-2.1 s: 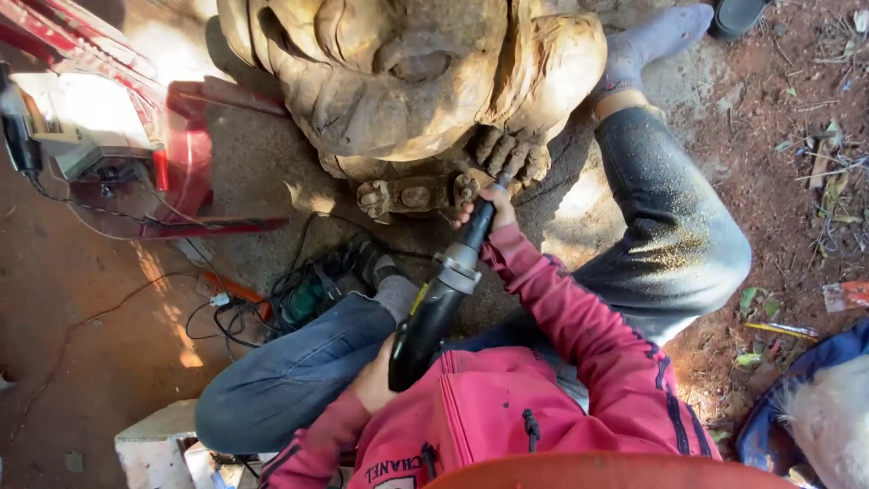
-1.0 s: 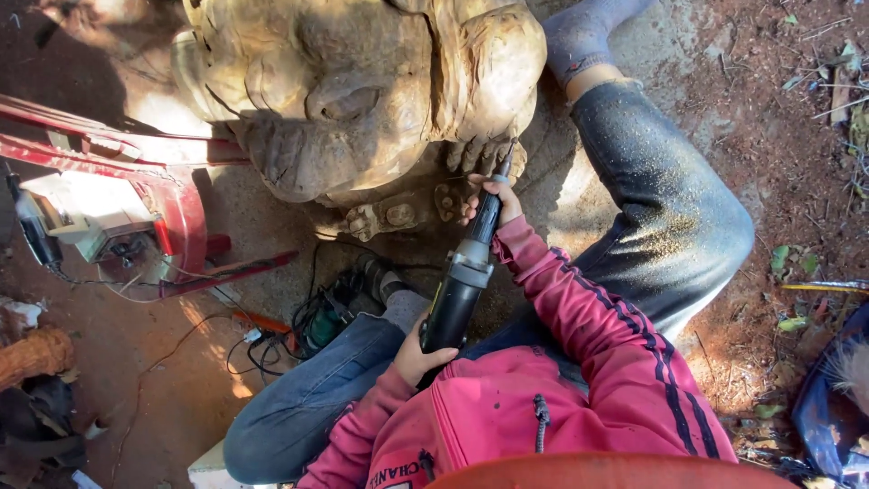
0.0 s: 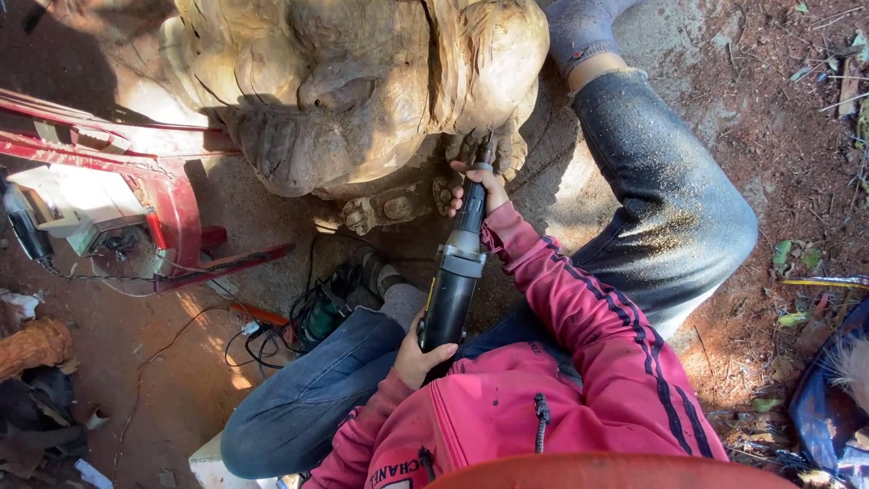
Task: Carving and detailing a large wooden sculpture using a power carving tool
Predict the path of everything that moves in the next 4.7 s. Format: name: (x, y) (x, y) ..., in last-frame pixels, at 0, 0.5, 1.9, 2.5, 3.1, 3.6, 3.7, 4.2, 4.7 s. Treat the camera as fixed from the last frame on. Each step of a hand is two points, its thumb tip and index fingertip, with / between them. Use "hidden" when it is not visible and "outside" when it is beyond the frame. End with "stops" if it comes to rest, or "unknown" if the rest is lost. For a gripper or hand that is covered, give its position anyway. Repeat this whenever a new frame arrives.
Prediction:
left hand: (464, 349)/(438, 304) (461, 353)/(439, 308) (460, 358)/(440, 313) (458, 356)/(436, 315) (459, 354)/(438, 314) (459, 354)/(437, 314) (458, 353)/(437, 312) (473, 346)/(449, 311) (493, 333)/(466, 297)
right hand: (472, 171)/(455, 160) (476, 179)/(470, 170) (475, 187)/(469, 169) (460, 188)/(453, 178) (452, 186)/(446, 181) (450, 186)/(443, 178) (451, 183)/(443, 176) (440, 179)/(431, 175) (434, 172)/(430, 178)

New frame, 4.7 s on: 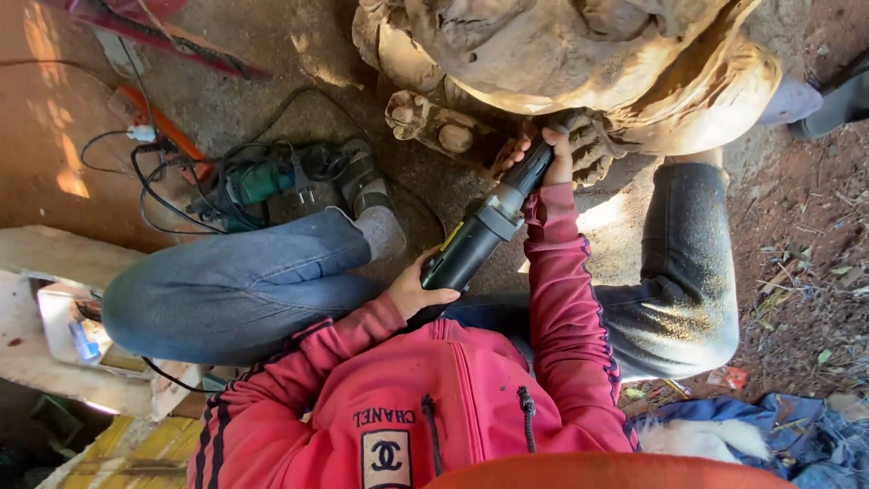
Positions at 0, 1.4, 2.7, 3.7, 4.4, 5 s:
right hand: (545, 127)/(531, 126) (568, 135)/(543, 117) (569, 136)/(544, 116) (559, 122)/(536, 112) (549, 120)/(533, 115) (552, 116)/(534, 113)

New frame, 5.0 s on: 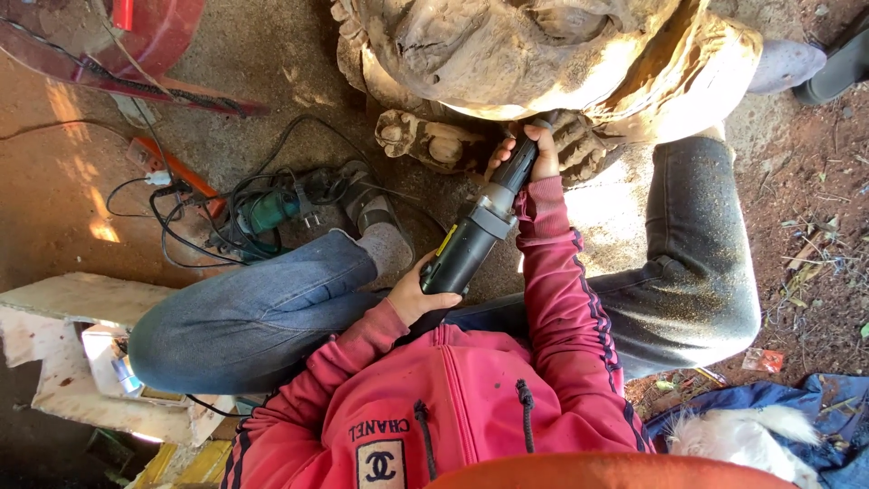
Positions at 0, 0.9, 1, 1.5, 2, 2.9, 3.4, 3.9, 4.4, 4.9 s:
black and grey power carving tool: (489, 220) (483, 221) (483, 222) (471, 227) (471, 229) (471, 235) (481, 242) (479, 246) (488, 244) (483, 239)
left hand: (474, 304)/(453, 251) (443, 302)/(426, 253) (445, 302)/(428, 251) (445, 310)/(429, 260) (442, 309)/(431, 266) (434, 313)/(425, 266) (438, 316)/(431, 264) (435, 318)/(428, 265) (447, 320)/(438, 265) (442, 318)/(432, 266)
right hand: (530, 126)/(513, 125) (533, 133)/(520, 126) (534, 137)/(521, 126) (518, 142)/(514, 124) (518, 147)/(518, 126) (523, 156)/(522, 154) (542, 170)/(537, 158) (540, 175)/(537, 167) (547, 178)/(543, 174) (539, 168)/(535, 167)

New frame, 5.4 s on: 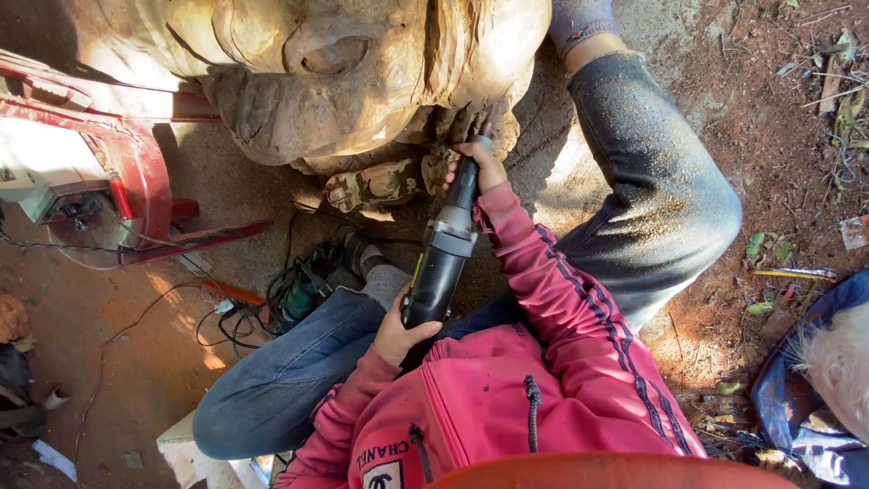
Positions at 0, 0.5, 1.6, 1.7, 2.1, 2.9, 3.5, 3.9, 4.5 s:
right hand: (462, 146)/(458, 149) (451, 144)/(445, 149) (467, 140)/(452, 141) (465, 140)/(450, 143) (473, 147)/(459, 147) (455, 156)/(453, 156) (460, 163)/(463, 162) stops

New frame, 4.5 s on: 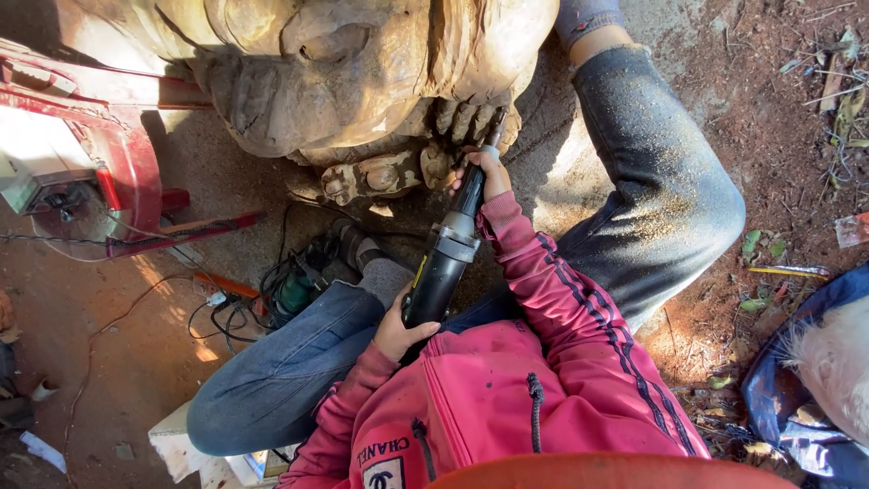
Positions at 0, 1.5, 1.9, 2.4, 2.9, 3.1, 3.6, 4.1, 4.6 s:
black and grey power carving tool: (455, 242) (437, 240) (435, 239) (443, 233) (437, 230) (444, 228) (469, 235) (475, 235) (466, 221)
left hand: (449, 328)/(420, 280) (439, 327)/(413, 283) (440, 323)/(412, 280) (444, 320)/(413, 275) (444, 316)/(412, 275) (448, 317)/(416, 270) (473, 321)/(434, 276) (494, 330)/(439, 277) (480, 318)/(423, 266)
right hand: (472, 154)/(470, 149) (442, 149)/(450, 151) (439, 145)/(443, 151) (451, 140)/(451, 146) (441, 137)/(441, 146) (453, 134)/(453, 143) (486, 148)/(485, 154) (487, 139)/(476, 151) (481, 122)/(471, 138)

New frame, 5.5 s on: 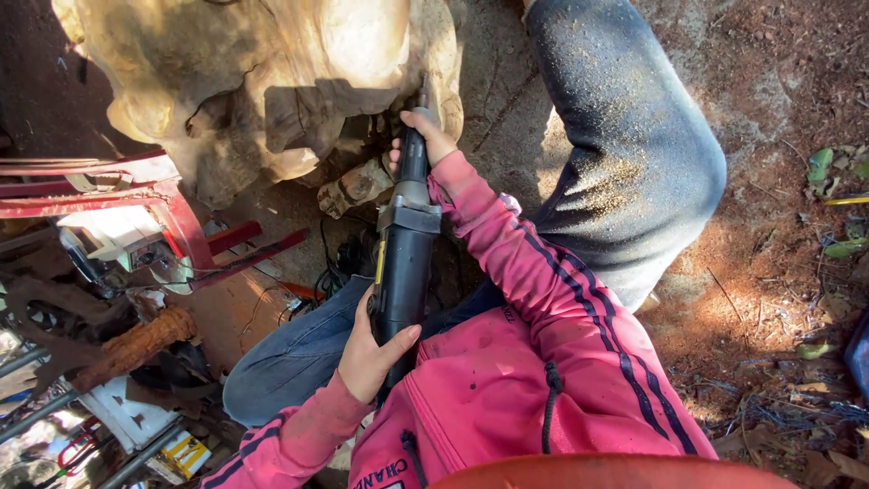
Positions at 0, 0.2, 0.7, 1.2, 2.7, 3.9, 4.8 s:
black and grey power carving tool: (410, 223) (411, 223) (412, 232) (407, 241) (414, 253) (453, 273) (469, 242)
left hand: (415, 333)/(384, 281) (415, 333)/(383, 280) (410, 340)/(382, 290) (402, 350)/(378, 296) (407, 361)/(384, 305) (463, 349)/(431, 304) (493, 319)/(465, 283)
right hand: (408, 113)/(399, 138) (411, 113)/(401, 137) (418, 135)/(414, 141) (415, 143)/(412, 149) (417, 151)/(418, 156) (450, 182)/(455, 183) (447, 156)/(453, 162)

